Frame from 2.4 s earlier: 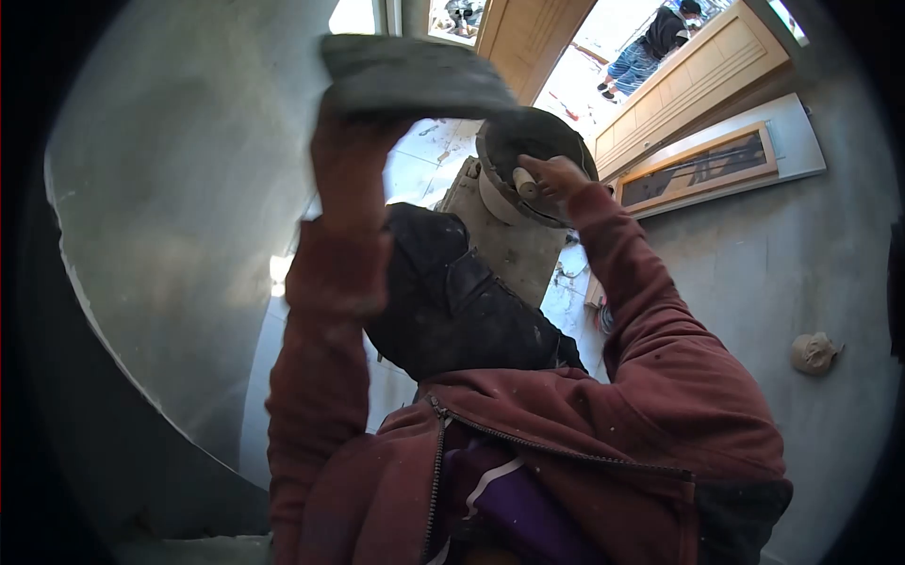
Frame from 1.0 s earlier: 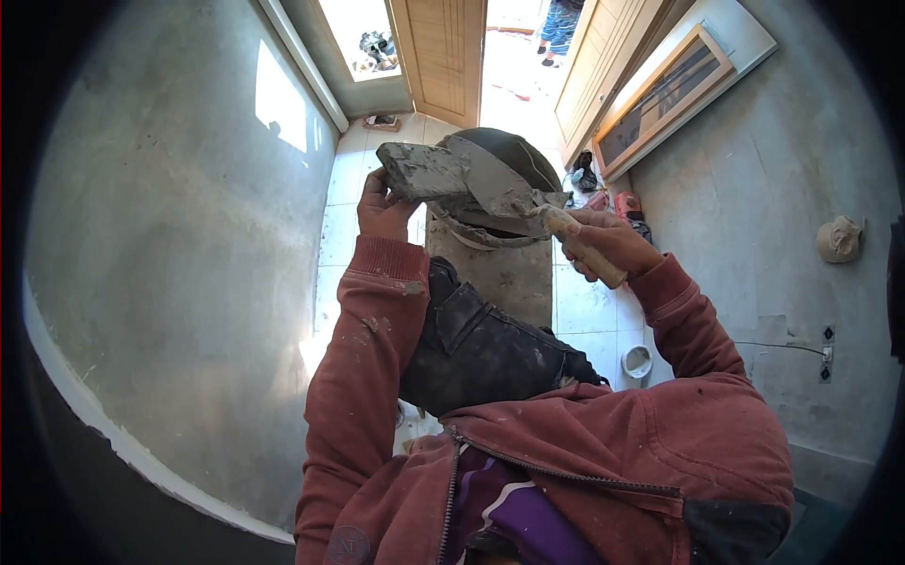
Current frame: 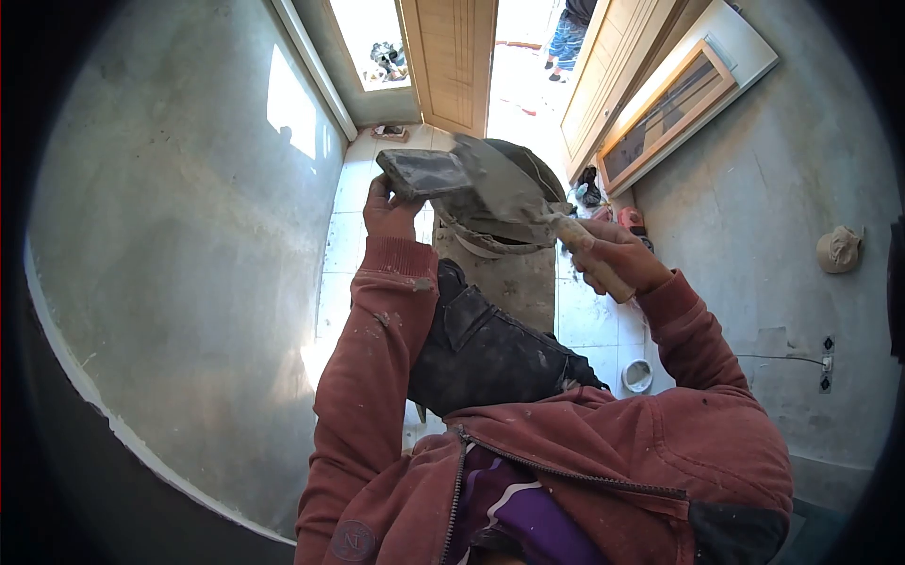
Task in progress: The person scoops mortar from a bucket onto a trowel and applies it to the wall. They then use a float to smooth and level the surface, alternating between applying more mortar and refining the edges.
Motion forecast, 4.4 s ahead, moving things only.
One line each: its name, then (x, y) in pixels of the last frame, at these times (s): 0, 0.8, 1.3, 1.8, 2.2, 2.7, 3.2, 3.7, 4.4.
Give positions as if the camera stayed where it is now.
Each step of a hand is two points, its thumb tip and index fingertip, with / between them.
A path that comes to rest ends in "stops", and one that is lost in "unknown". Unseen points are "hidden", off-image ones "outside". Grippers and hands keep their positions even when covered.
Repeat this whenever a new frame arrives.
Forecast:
rectangular plastering float: (428, 175) (437, 178) (444, 184) (441, 184) (435, 179) (420, 184) (374, 179) (288, 465) (273, 530)
pointed trowel with wooden handle: (529, 205) (536, 203) (525, 202) (523, 199) (536, 194) (519, 231) (530, 211) hidden hidden
left hand: (426, 192)/(402, 169) (434, 200)/(411, 169) (443, 206)/(428, 174) (440, 203)/(423, 175) (430, 197)/(408, 170) (428, 200)/(408, 173) (372, 186)/(353, 178) (295, 492)/(284, 474) (275, 530)/(278, 541)
right hand: (584, 239)/(561, 235) (586, 235)/(566, 233) (583, 238)/(561, 233) (574, 246)/(552, 232) (585, 233)/(564, 219) (578, 264)/(557, 256) (553, 222)/(558, 223) (435, 210)/(422, 181) (406, 284)/(390, 251)

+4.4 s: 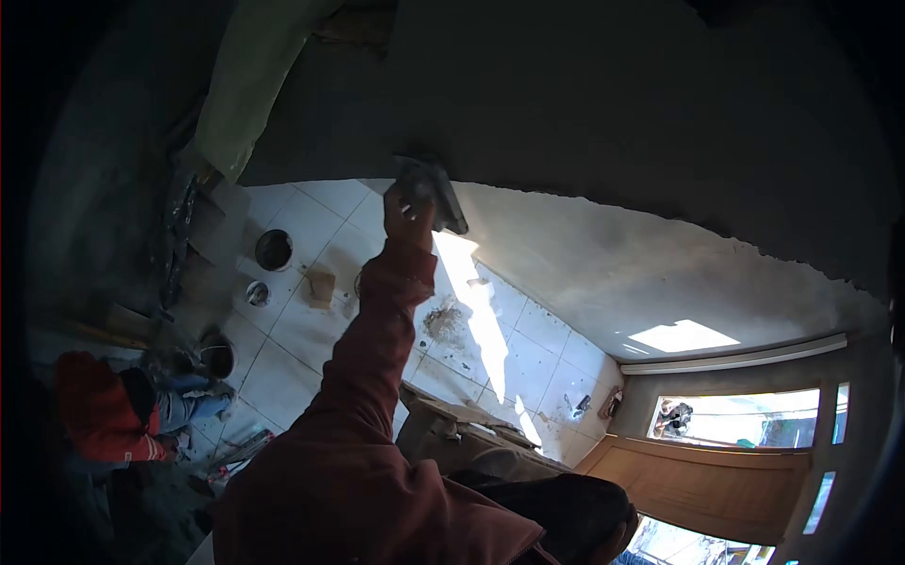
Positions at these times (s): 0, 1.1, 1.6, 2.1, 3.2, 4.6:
rectangular plastering float: (433, 194) (504, 201) (530, 206) (508, 194) (667, 231) (622, 242)
left hand: (434, 200)/(411, 181) (500, 199)/(485, 179) (532, 202)/(507, 187) (521, 207)/(489, 188) (681, 245)/(651, 214) (629, 267)/(607, 237)
right hand: (615, 515)/(628, 499) (622, 527)/(629, 511) (620, 525)/(627, 511) (622, 516)/(629, 503) (627, 531)/(634, 517) (625, 518)/(632, 504)

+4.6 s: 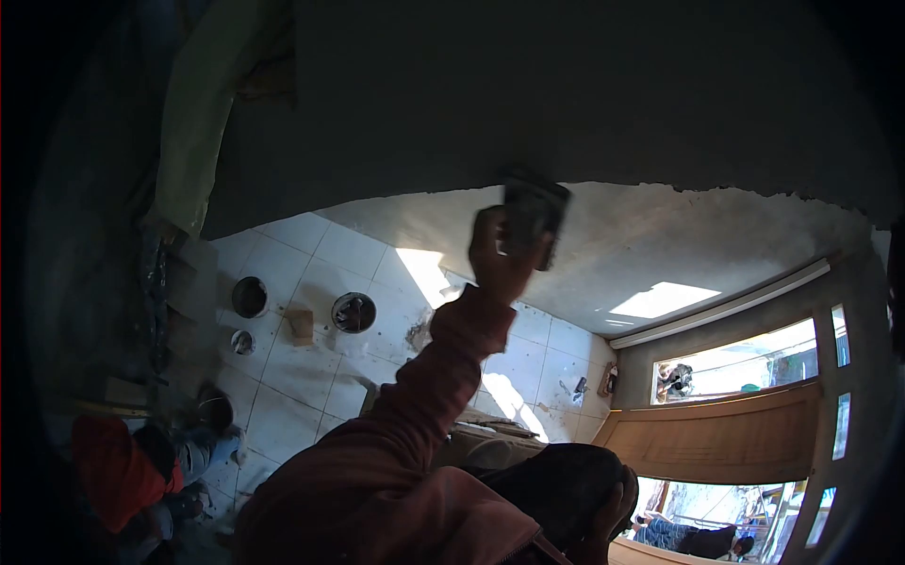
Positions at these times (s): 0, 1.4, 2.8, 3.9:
rectangular plastering float: (532, 215) (308, 221) (309, 216) (539, 336)
left hand: (544, 237)/(515, 214) (301, 217)/(287, 222) (307, 205)/(291, 212) (506, 368)/(515, 328)
right hand: (619, 483)/(626, 468) (614, 471)/(619, 455) (616, 471)/(624, 457) (532, 365)/(541, 341)

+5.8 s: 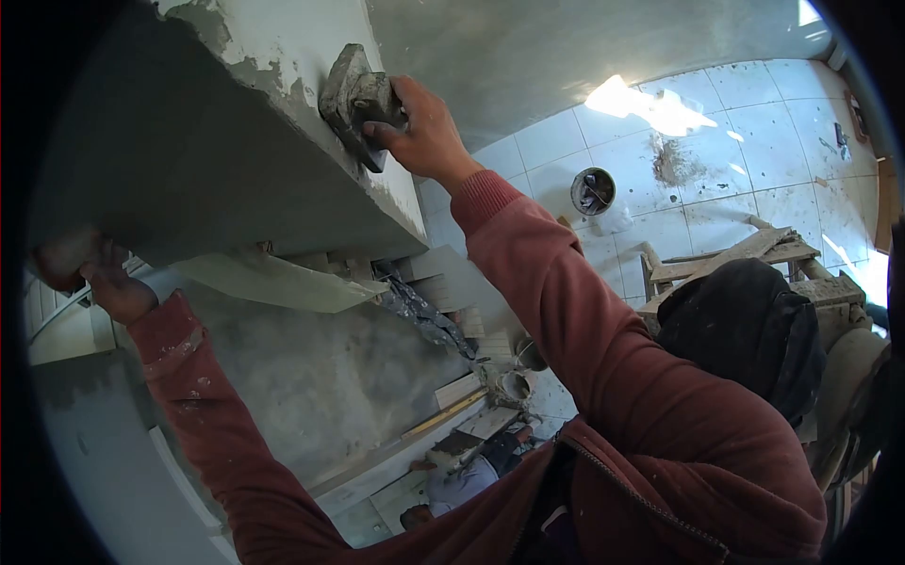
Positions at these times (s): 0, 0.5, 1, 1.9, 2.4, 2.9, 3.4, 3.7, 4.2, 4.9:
rectangular plastering float: (356, 107) (362, 104) (367, 133) (385, 164) (401, 170) (412, 176) (384, 146) (355, 134) (350, 112) (350, 60)
left hand: (87, 274)/(95, 240) (84, 272)/(90, 234) (82, 276)/(93, 226) (74, 274)/(79, 248) (74, 276)/(79, 249) (73, 277)/(77, 250) (75, 274)/(77, 251) (75, 273)/(77, 249) (84, 282)/(92, 234) (78, 284)/(99, 227)
right hand: (371, 129)/(383, 89) (374, 128)/(394, 91) (378, 157)/(395, 124) (391, 185)/(402, 157) (408, 187)/(419, 161) (417, 188)/(426, 165) (390, 161)/(410, 136) (368, 156)/(390, 116) (360, 133)/(388, 91) (356, 84)/(389, 47)

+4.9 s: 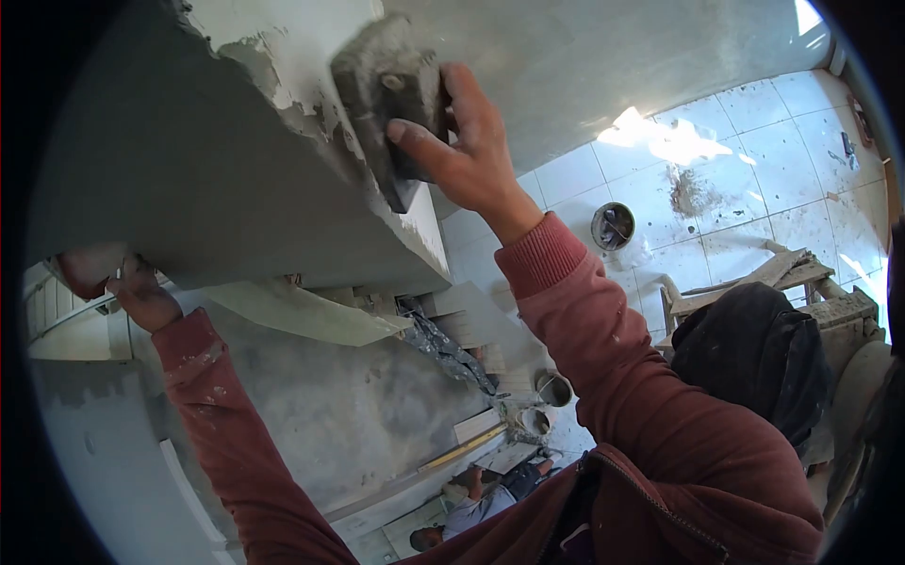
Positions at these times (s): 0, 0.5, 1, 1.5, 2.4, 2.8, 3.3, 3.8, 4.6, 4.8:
rectangular plastering float: (387, 107) (360, 89) (324, 47) (297, 56) (344, 104) (355, 113) (389, 155) (424, 207) (403, 211) (419, 221)
left hand: (105, 293)/(129, 241) (117, 256)/(133, 224) (126, 250)/(140, 222) (128, 250)/(135, 226) (130, 247)/(138, 223) (132, 243)/(135, 228) (130, 241)/(139, 226) (130, 239)/(138, 221) (117, 246)/(130, 233) (119, 247)/(126, 232)
right hand: (394, 132)/(424, 96) (368, 105)/(394, 60) (345, 85)/(386, 21) (328, 85)/(360, 19) (356, 116)/(373, 80) (356, 129)/(386, 93) (392, 160)/(407, 128) (421, 204)/(437, 184) (407, 214)/(407, 189) (424, 223)/(427, 204)

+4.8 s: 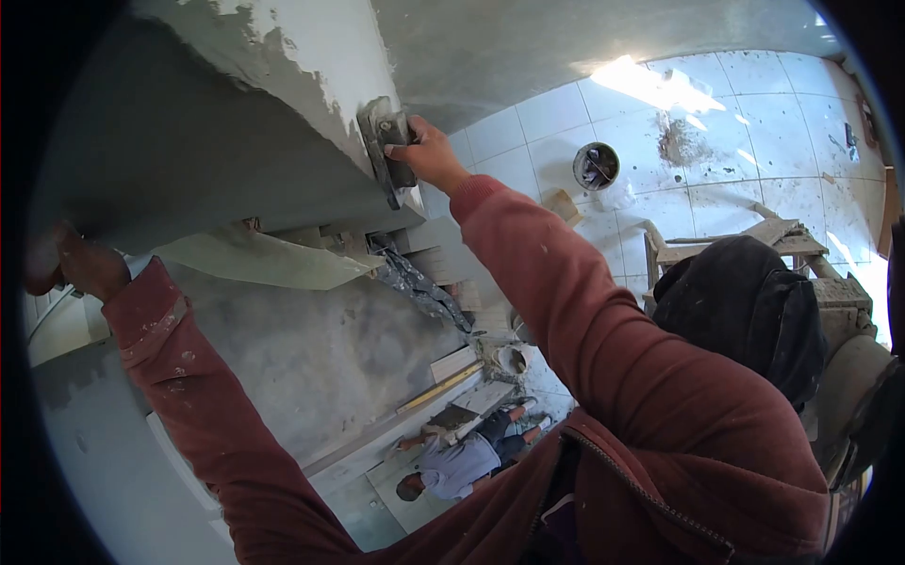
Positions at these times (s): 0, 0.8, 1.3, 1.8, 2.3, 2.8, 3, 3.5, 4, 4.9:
rectangular plastering float: (386, 150) (413, 192) (368, 204) (374, 215) (354, 224) (338, 224) (339, 191) (338, 180) (307, 180) (379, 131)
left hand: (60, 230)/(70, 210) (76, 223)/(68, 206) (74, 209)/(64, 193) (78, 205)/(67, 188) (81, 206)/(69, 188) (84, 200)/(74, 179) (81, 203)/(66, 181) (80, 203)/(68, 175) (81, 207)/(65, 177) (83, 204)/(76, 184)
right hand: (391, 152)/(395, 130) (414, 200)/(422, 179) (360, 220)/(385, 197) (361, 234)/(382, 208) (340, 242)/(360, 212) (321, 253)/(335, 214) (328, 223)/(355, 180) (321, 211)/(354, 176) (293, 217)/(321, 173) (384, 161)/(400, 118)

